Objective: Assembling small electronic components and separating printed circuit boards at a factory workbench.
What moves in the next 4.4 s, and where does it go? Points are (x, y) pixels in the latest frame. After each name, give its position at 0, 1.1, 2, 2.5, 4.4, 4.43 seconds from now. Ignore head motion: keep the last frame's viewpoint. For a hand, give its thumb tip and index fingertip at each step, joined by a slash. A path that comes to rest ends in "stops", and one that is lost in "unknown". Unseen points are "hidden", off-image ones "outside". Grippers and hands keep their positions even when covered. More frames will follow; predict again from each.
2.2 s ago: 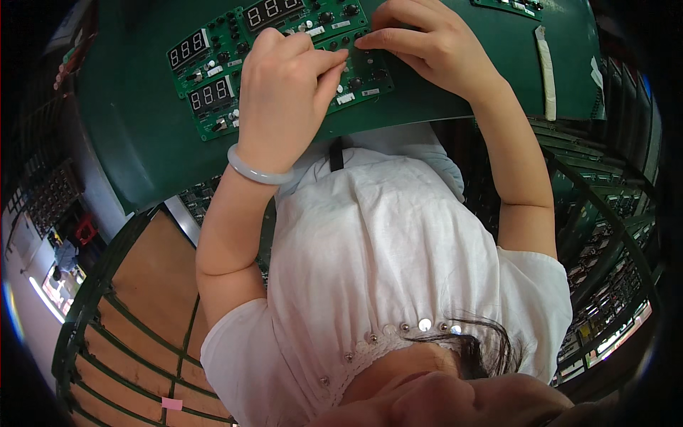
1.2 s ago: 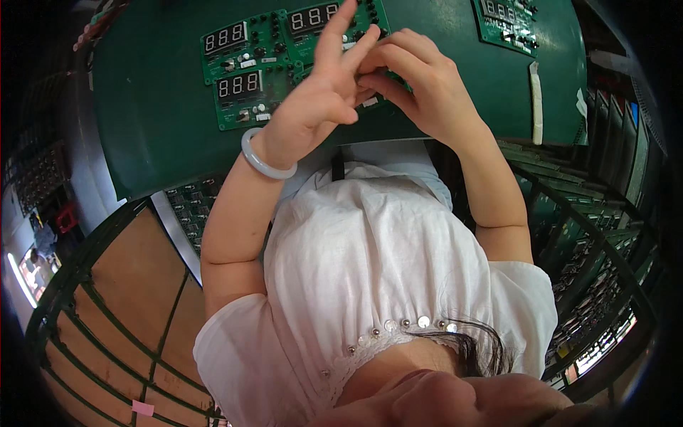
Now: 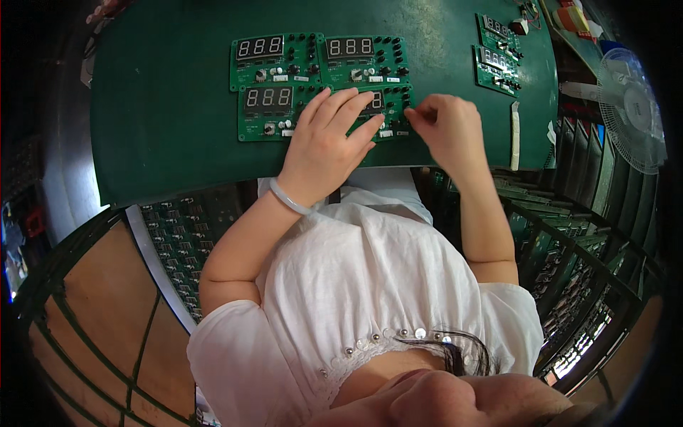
small black button caps: hidden hidden hidden (371, 125) (209, 128) (204, 125)
left hand: (367, 144)/(380, 122) (363, 144)/(372, 118) (343, 112)/(371, 107) (355, 117)/(375, 107) (198, 118)/(209, 110) (195, 114)/(205, 108)
right hand: (411, 116)/(419, 118) outside (368, 123)/(366, 112) (392, 139)/(392, 124) (409, 107)/(402, 91) (410, 106)/(405, 89)

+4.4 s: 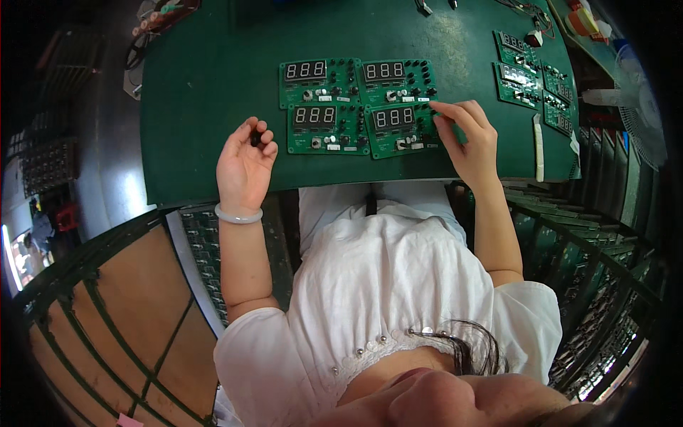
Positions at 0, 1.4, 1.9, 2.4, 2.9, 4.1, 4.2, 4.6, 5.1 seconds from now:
green circuit board with digit display: (319, 82) (317, 84) (312, 87) (311, 87) (314, 86) (238, 232) (241, 231) (233, 223) (211, 191)
green circuit board with digit display: (327, 129) (327, 134) (329, 137) (329, 136) (329, 138) (281, 277) (279, 279) (278, 276) (268, 261)
green circuit board with digit display: (398, 81) (396, 83) (391, 83) (392, 79) (395, 75) (485, 141) (490, 140) (492, 147) (500, 147)
green circuit board with digit display: (406, 129) (406, 131) (405, 131) (408, 127) (408, 124) (467, 221) (468, 223) stops
left hand: (246, 127)/(256, 122) (288, 109)/(286, 121) (285, 114)/(289, 121) (285, 115)/(294, 119) (289, 113)/(299, 117) (299, 231)/(308, 250) (302, 232)/(312, 250) (298, 230)/(306, 243) (290, 200)/(288, 210)
right hand: (440, 123)/(434, 108) (433, 113)/(439, 91) (434, 103)/(438, 85) (439, 92)/(432, 82) (440, 89)/(431, 83) (434, 141)/(430, 151) (436, 143)/(435, 151) (438, 145)/(443, 153) (439, 140)/(444, 145)

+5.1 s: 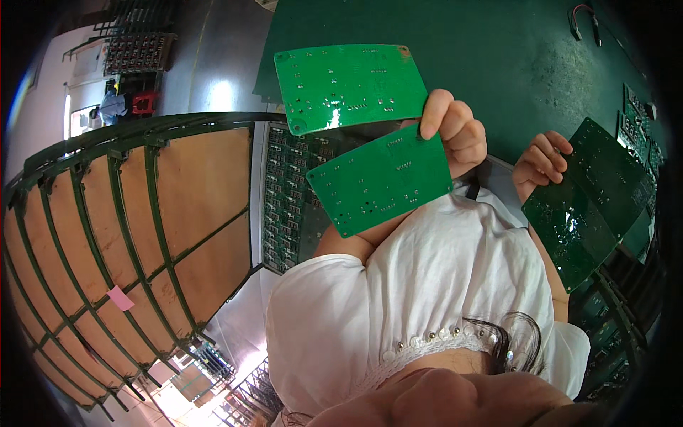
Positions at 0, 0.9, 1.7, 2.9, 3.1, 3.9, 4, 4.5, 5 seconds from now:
green circuit board with digit display: (349, 86) (348, 82) (344, 98) (315, 101) (301, 100) (258, 131) (251, 145) (321, 209) (335, 232)
green circuit board with digit display: (381, 179) (376, 181) (375, 191) (352, 188) (335, 180) (302, 182) (303, 187) (346, 201) (343, 214)
green circuit board with digit display: (608, 174) (599, 171) (593, 200) (589, 194) (595, 196) (498, 94) (446, 106) (390, 137) (391, 160)
green circuit board with digit display: (568, 235) (563, 230) (552, 241) (552, 240) (557, 241) (482, 189) (451, 181) (409, 191) (411, 205)
left hand: (428, 127)/(415, 140) (426, 122)/(418, 139) (419, 135)/(403, 149) (384, 124)/(374, 138) (360, 121)/(351, 135) (291, 159)/(296, 167) (288, 173)/(293, 175) (337, 220)/(337, 216) (352, 224)/(355, 224)
right hand: (561, 144)/(564, 150) (555, 149)/(561, 156) (566, 183)/(555, 186) (566, 171)/(557, 168) (569, 168)/(564, 172) (517, 139)/(507, 128) (499, 139)/(489, 128) (435, 153)/(429, 144) (422, 171)/(415, 166)

